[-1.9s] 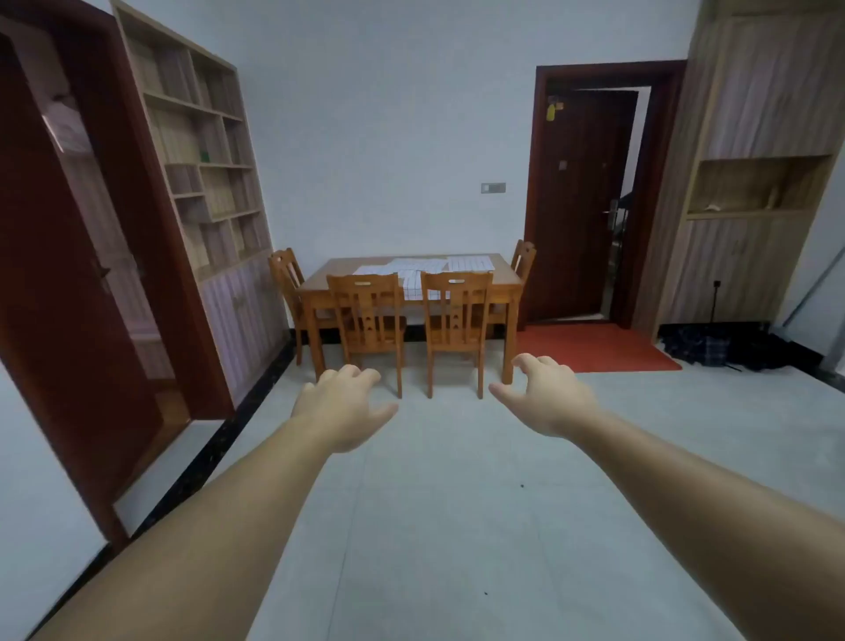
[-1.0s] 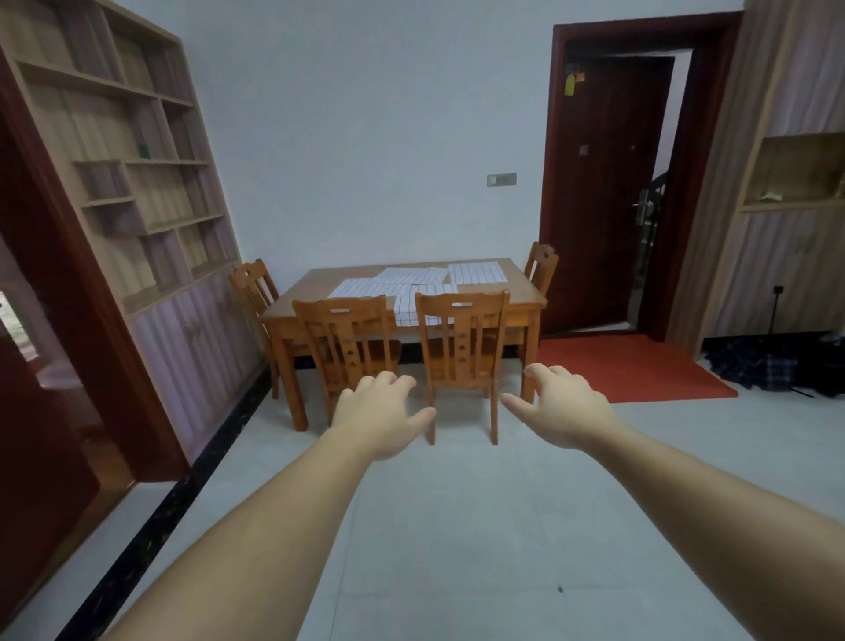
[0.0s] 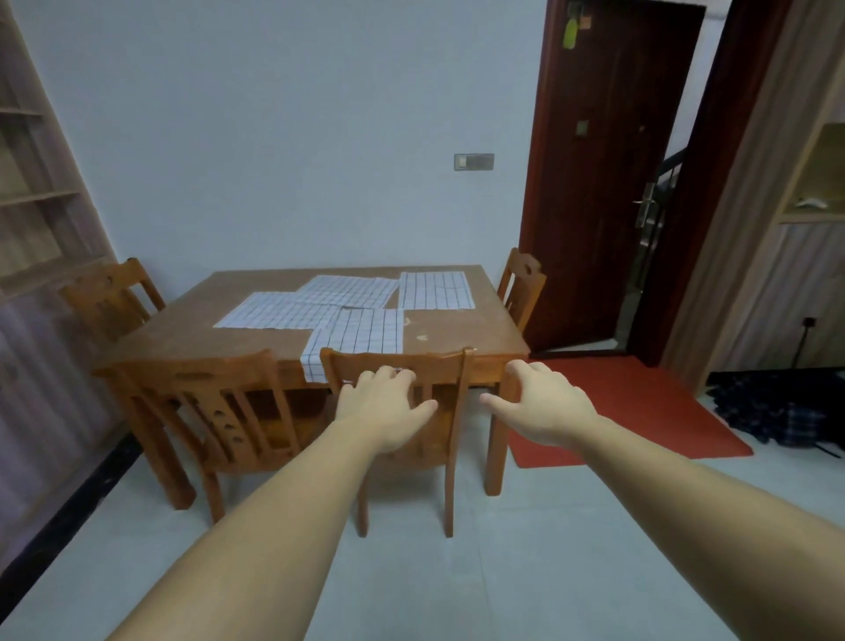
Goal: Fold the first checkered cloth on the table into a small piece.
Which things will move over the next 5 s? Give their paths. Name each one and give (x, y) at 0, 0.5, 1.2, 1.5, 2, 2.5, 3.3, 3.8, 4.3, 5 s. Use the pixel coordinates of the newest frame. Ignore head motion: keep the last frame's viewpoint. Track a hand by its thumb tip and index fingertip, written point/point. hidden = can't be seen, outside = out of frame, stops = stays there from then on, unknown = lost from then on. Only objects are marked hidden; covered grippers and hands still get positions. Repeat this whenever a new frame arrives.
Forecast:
white checkered cloth: (436, 289) (436, 289) (436, 289) (436, 289) (436, 289) (437, 290) (440, 290) (447, 290) (446, 280) (443, 266)
left hand: (436, 396)/(413, 372) (492, 307)/(470, 298) (484, 268)/(470, 266) (466, 280)/(454, 277) (459, 286)/(447, 287) (447, 293)/(437, 296) (449, 300)/(441, 293) (445, 282)/(446, 279) (442, 257)/(444, 254) (447, 228)/(449, 229)
right hand: (476, 390)/(505, 359) (506, 296)/(518, 285) (500, 262)/(505, 260) (482, 270)/(488, 270) (466, 290)/(467, 288) (460, 304)/(460, 302) (464, 290)/(465, 293) (474, 287)/(466, 283) (475, 256)/(465, 252) (471, 245)/(469, 247)

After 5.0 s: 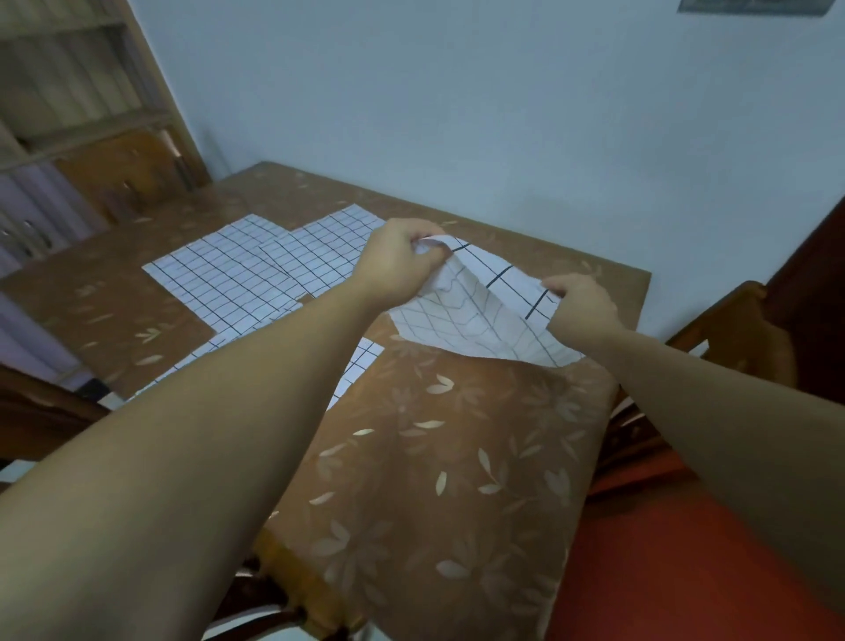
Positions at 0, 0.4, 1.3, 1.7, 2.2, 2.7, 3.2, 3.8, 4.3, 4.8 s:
white checkered cloth: (478, 304) (457, 318) (483, 374) (510, 384) (516, 355) (526, 347) (512, 339) (495, 382) (480, 418) (465, 413)
left hand: (440, 247)/(453, 250) (412, 233)/(417, 241) (464, 344)/(471, 330) (494, 381)/(485, 359) (503, 368)/(492, 346) (488, 405)/(496, 388) (431, 378)/(443, 382) (399, 401)/(403, 410) (375, 396)/(385, 406) (377, 376)/(372, 374)
right hand: (534, 306)/(533, 304) (506, 289)/(488, 293) (504, 318)/(517, 330) (547, 322)/(569, 319) (504, 380)/(505, 356) (502, 431)/(508, 393) (544, 400)/(546, 414) (596, 451)/(584, 451) (594, 464)/(588, 460) (532, 408)/(531, 405)

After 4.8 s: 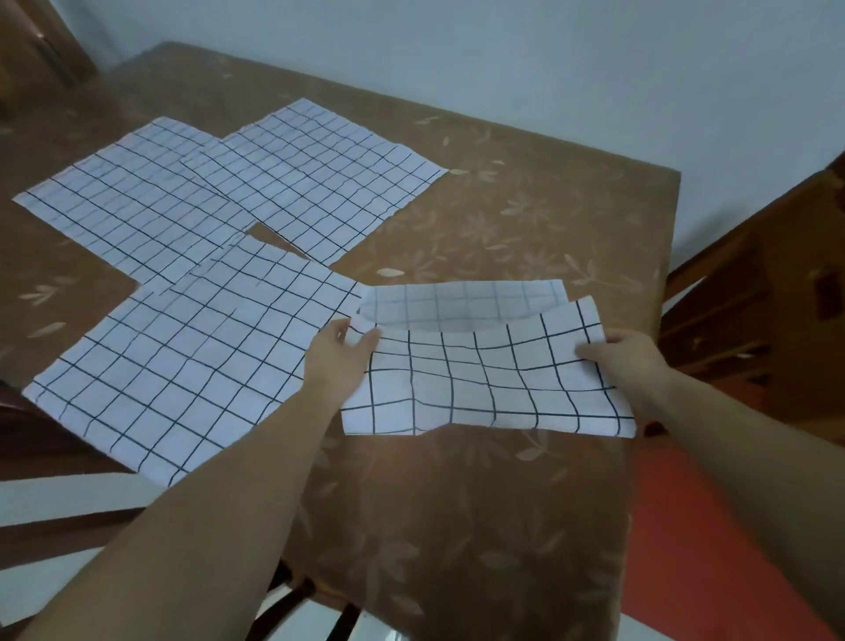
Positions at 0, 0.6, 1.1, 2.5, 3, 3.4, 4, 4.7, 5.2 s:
white checkered cloth: (482, 361) (475, 349) (470, 343) (465, 350) (465, 350) (466, 353) (462, 352) (430, 366) (408, 399)
left hand: (374, 328)/(366, 325) (365, 314)/(362, 281) (453, 332)/(447, 294) (405, 370)/(396, 333) (522, 423)/(508, 398) (516, 419)/(506, 416) (492, 387)/(494, 379) (363, 404)/(368, 422) (333, 421)/(351, 419)
right hand: (576, 351)/(575, 348) (564, 303)/(566, 316) (498, 297)/(512, 264) (514, 367)/(517, 332) (522, 409)/(518, 378) (553, 422)/(557, 424) (558, 400)/(548, 367) (528, 378)/(530, 374) (463, 388)/(464, 376)

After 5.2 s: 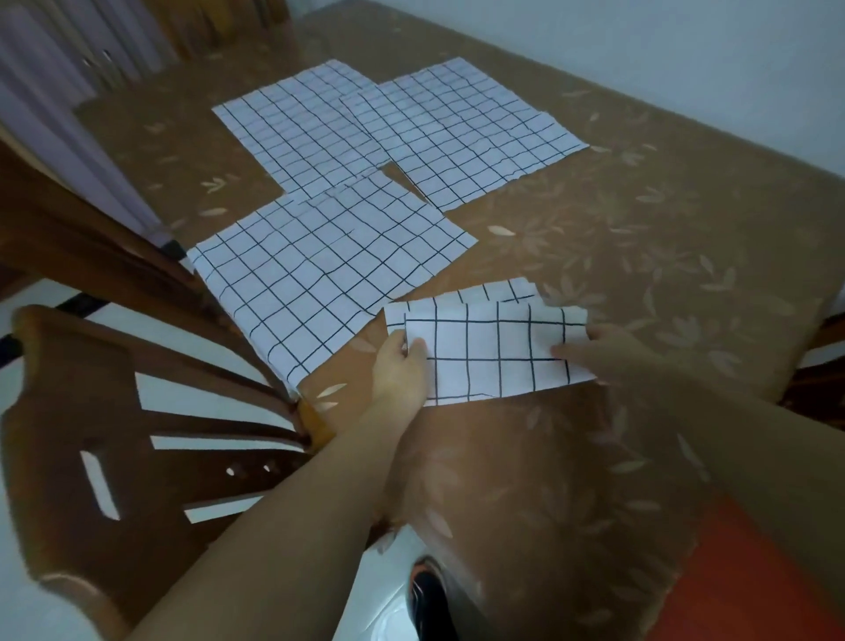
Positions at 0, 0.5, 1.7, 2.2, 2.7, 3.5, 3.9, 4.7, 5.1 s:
white checkered cloth: (488, 344) (504, 331) (484, 320) (474, 332) (476, 329) (472, 331) (473, 326) (503, 324) (550, 281)
left hand: (416, 339)/(431, 344) (455, 323)/(452, 315) (444, 335)/(423, 294) (464, 346)/(442, 306) (474, 357)/(451, 315) (474, 388)/(461, 344) (473, 384)/(466, 385) (477, 338)/(465, 345) (495, 296)/(498, 300)
right hand: (547, 352)/(550, 342) (563, 296)/(566, 300) (527, 277)/(516, 275) (501, 300)/(498, 268) (486, 347)/(481, 312) (537, 345)/(528, 311) (540, 376)/(532, 346) (532, 339)/(539, 349) (587, 263)/(582, 265)

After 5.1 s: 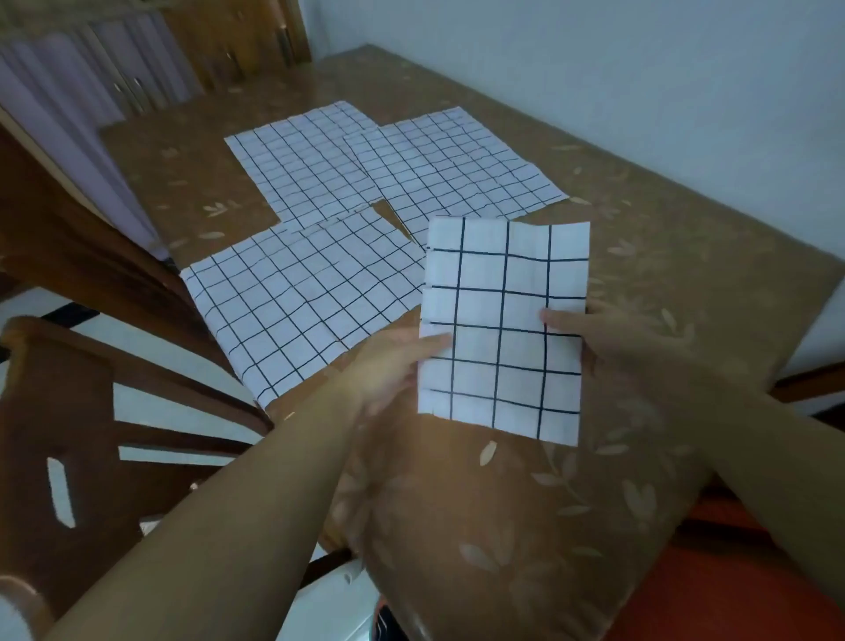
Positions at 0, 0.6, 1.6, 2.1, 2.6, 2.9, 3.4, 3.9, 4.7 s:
white checkered cloth: (503, 328) (499, 371) (493, 383) (492, 404) (490, 404) (487, 405) (491, 407) (496, 404) (593, 345)
left hand: (449, 339)/(456, 341) (457, 344)/(461, 344) (450, 418)/(439, 421) (448, 419)/(434, 439) (453, 404)/(430, 401) (500, 414)/(489, 370) (481, 415)/(458, 367) (482, 414)/(457, 365) (562, 337)/(517, 322)
right hand: (537, 314)/(534, 315) (558, 354)/(559, 335) (550, 376)/(556, 374) (546, 392)/(545, 397) (544, 392)/(559, 408) (504, 409)/(503, 383) (537, 396)/(550, 368) (536, 401)/(542, 401) (647, 335)/(645, 335)

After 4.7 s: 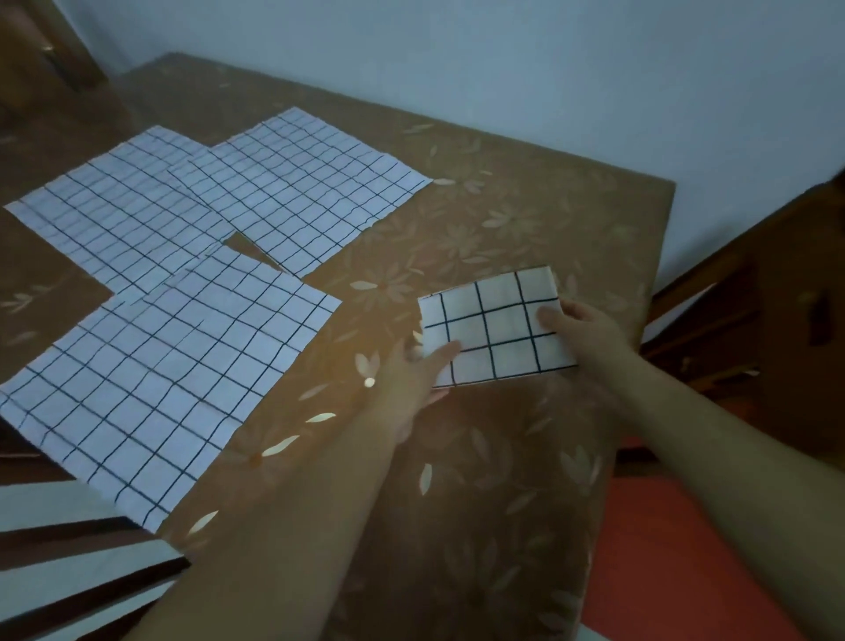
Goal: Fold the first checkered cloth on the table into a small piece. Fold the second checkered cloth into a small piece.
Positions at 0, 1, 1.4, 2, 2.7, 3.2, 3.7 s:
white checkered cloth: (494, 328) (573, 289) stops
left hand: (459, 337)/(415, 329) (461, 323)/(456, 308) (242, 398)/(242, 375) (132, 447)/(139, 410) outside outside/(6, 382) (25, 416)/(48, 400)
right hand: (534, 311)/(533, 310) (532, 302)/(532, 282) (313, 364)/(311, 343) (194, 445)/(205, 413) (102, 472)/(163, 435) (77, 483)/(138, 430) (89, 502)/(121, 453)

